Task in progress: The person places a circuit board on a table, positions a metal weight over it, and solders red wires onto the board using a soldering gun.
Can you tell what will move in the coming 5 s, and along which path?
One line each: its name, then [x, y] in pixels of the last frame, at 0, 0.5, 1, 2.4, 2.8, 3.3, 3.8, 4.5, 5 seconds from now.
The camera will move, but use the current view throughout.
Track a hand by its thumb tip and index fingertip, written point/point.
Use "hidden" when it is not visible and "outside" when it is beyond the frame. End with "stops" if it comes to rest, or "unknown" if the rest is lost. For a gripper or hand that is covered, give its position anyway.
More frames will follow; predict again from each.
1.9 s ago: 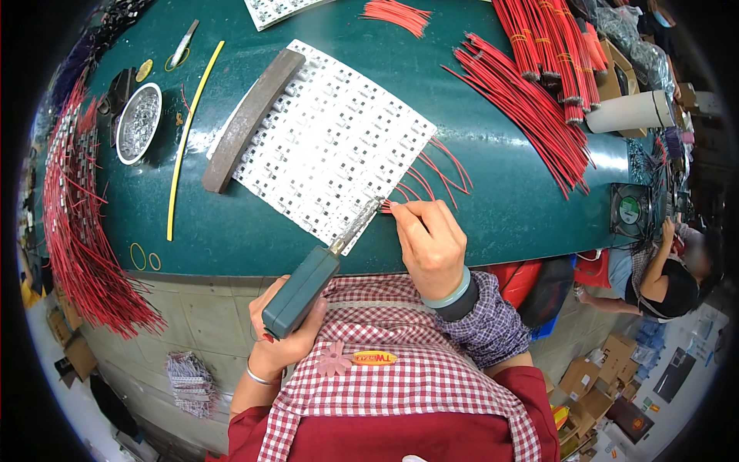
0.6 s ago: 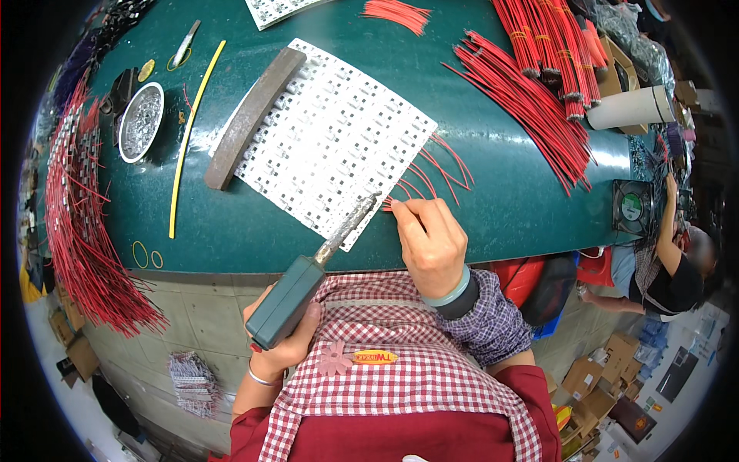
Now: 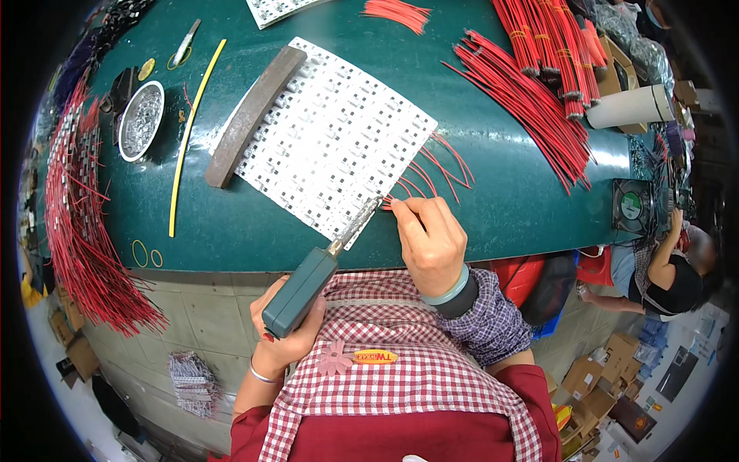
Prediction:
dark green soldering gun: [308, 282] [295, 286] [298, 294] [295, 298] [301, 297] [290, 303] [289, 305] [296, 307] [287, 311]
small bunch of short red wires: [388, 203] [388, 204] [380, 217] [374, 222] [374, 219] [373, 219] [369, 230] stops
left hand: [319, 304]/[315, 290] [312, 308]/[304, 292] [310, 316]/[304, 300] [308, 319]/[300, 305] [311, 318]/[306, 304] [305, 321]/[296, 306] [303, 325]/[295, 309] [306, 327]/[301, 315] [302, 328]/[293, 313]
right hand: [405, 220]/[402, 202] [404, 218]/[401, 202] [396, 228]/[392, 214] [391, 232]/[385, 219] [391, 230]/[384, 217] [392, 230]/[385, 217] [386, 241]/[379, 231] unknown

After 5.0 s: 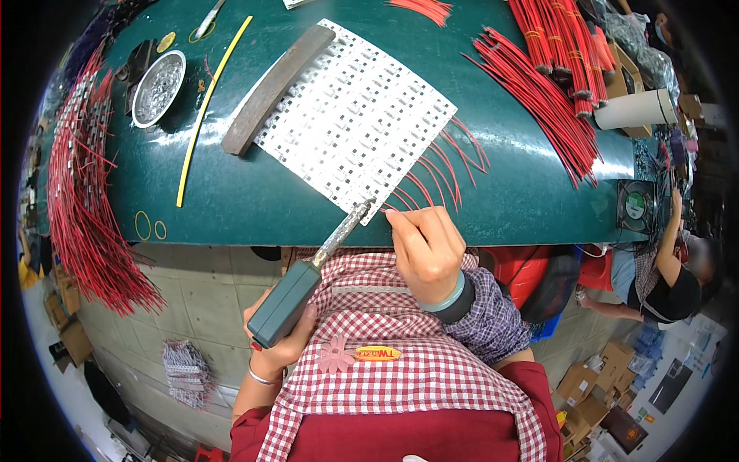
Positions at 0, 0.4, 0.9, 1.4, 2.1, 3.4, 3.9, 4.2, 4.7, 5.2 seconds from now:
dark green soldering gun: [294, 292] [303, 292] [292, 297] [291, 301] [268, 303] [223, 209] [255, 52] hidden hidden hidden
left hand: [308, 310]/[300, 294] [313, 315]/[307, 301] [307, 316]/[300, 301] [304, 322]/[297, 307] [295, 316]/[289, 306] [263, 235]/[237, 200] [229, 166]/[232, 166] [276, 108]/[279, 108] [388, 73]/[386, 76] [472, 91]/[467, 93]
right hand: [401, 222]/[394, 210] [399, 225]/[392, 211] [398, 225]/[391, 211] [389, 232]/[386, 220] [385, 228]/[381, 220] [469, 97]/[472, 93] [386, 1]/[389, 4] outside outside outside

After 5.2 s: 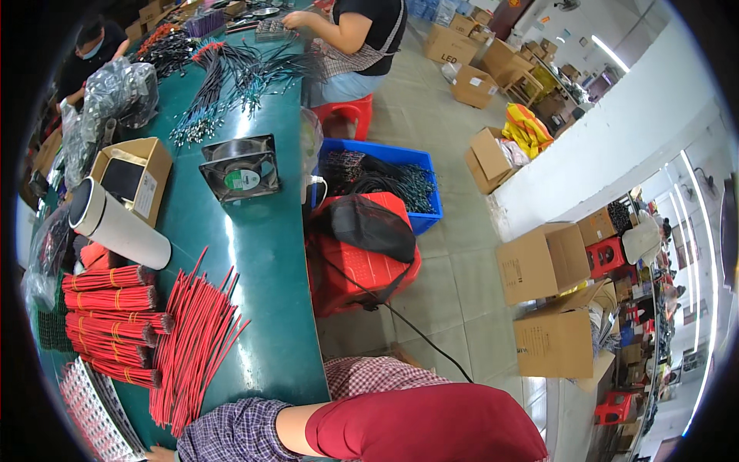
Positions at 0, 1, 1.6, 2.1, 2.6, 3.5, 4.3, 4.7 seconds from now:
left hand: outside [200, 422]/[203, 420] [169, 447]/[170, 441] outside outside outside outside outside
right hand: outside outside outside outside/[157, 458] outside outside stops

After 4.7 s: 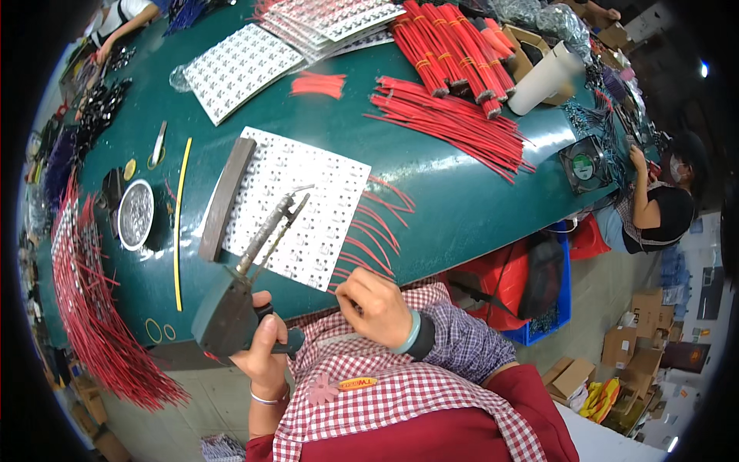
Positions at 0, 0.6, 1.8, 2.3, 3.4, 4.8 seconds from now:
dark green soldering gun: [232, 300] [170, 200] hidden hidden hidden [276, 241]
left hand: [265, 320]/[244, 289] [186, 219]/[193, 204] [150, 202]/[159, 193] [150, 204]/[160, 195] [127, 262]/[135, 242] [297, 262]/[283, 249]
right hand: [344, 296]/[344, 293] [347, 127]/[343, 118] [278, 92]/[285, 87] [277, 89]/[284, 81] [283, 79]/[285, 78] [369, 175]/[360, 170]

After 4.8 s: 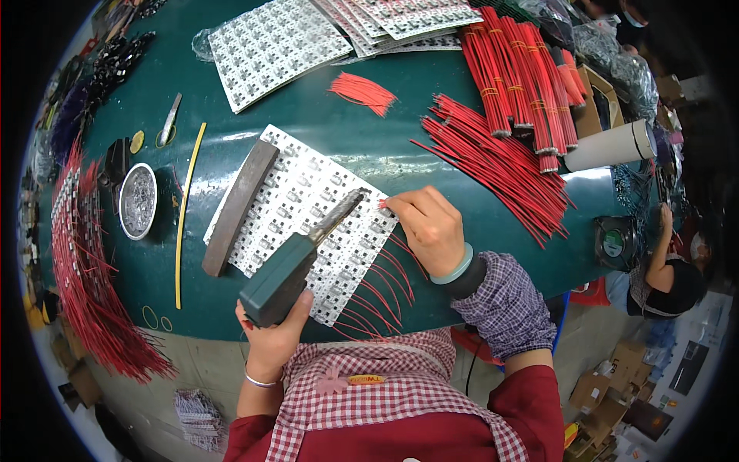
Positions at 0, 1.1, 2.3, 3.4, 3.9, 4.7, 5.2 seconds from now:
dark green soldering gun: [289, 268] [308, 268] [301, 272] [295, 275] [294, 283] [288, 289] [291, 289]
small bunch of short red wires: [383, 204] [378, 206] [374, 213] [373, 212] [368, 220] [370, 219] [363, 228]
left hand: [307, 295]/[295, 277] [319, 292]/[313, 283] [313, 295]/[307, 287] [309, 299]/[302, 294] [309, 307]/[300, 300] stops
right hand: [402, 210]/[393, 204] [398, 215]/[392, 204] [392, 226]/[383, 213] [389, 230]/[382, 211] [391, 232]/[378, 215] [388, 231]/[378, 216] [381, 240]/[371, 229]

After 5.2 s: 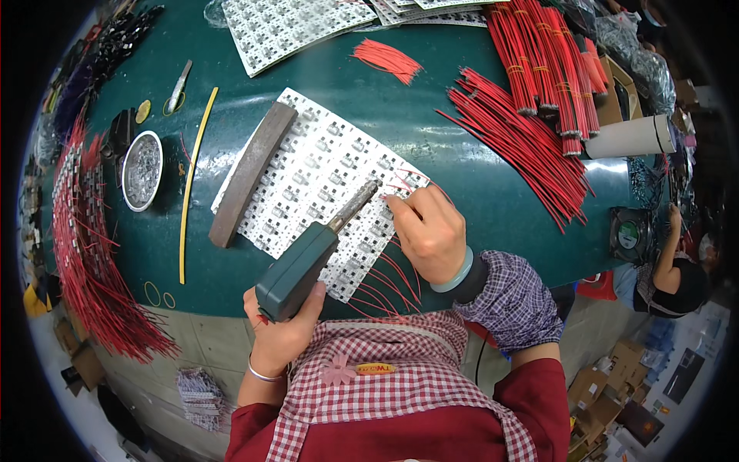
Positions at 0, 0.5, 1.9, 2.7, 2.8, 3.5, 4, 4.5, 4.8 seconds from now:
dark green soldering gun: [305, 261] [314, 261] [302, 271] [306, 273] [301, 274] [294, 278] [304, 278] [293, 281] [300, 278]
left hand: [322, 287]/[313, 278] [322, 286]/[315, 273] [318, 295]/[308, 285] [318, 297]/[309, 289] [315, 298]/[307, 292] stops
right hand: [402, 213]/[394, 200] [401, 210]/[394, 197] [404, 215]/[395, 206] [405, 217]/[393, 203] [405, 219]/[393, 203] [396, 223]/[389, 213] [395, 224]/[386, 214] [393, 231]/[386, 213] [393, 232]/[386, 212]

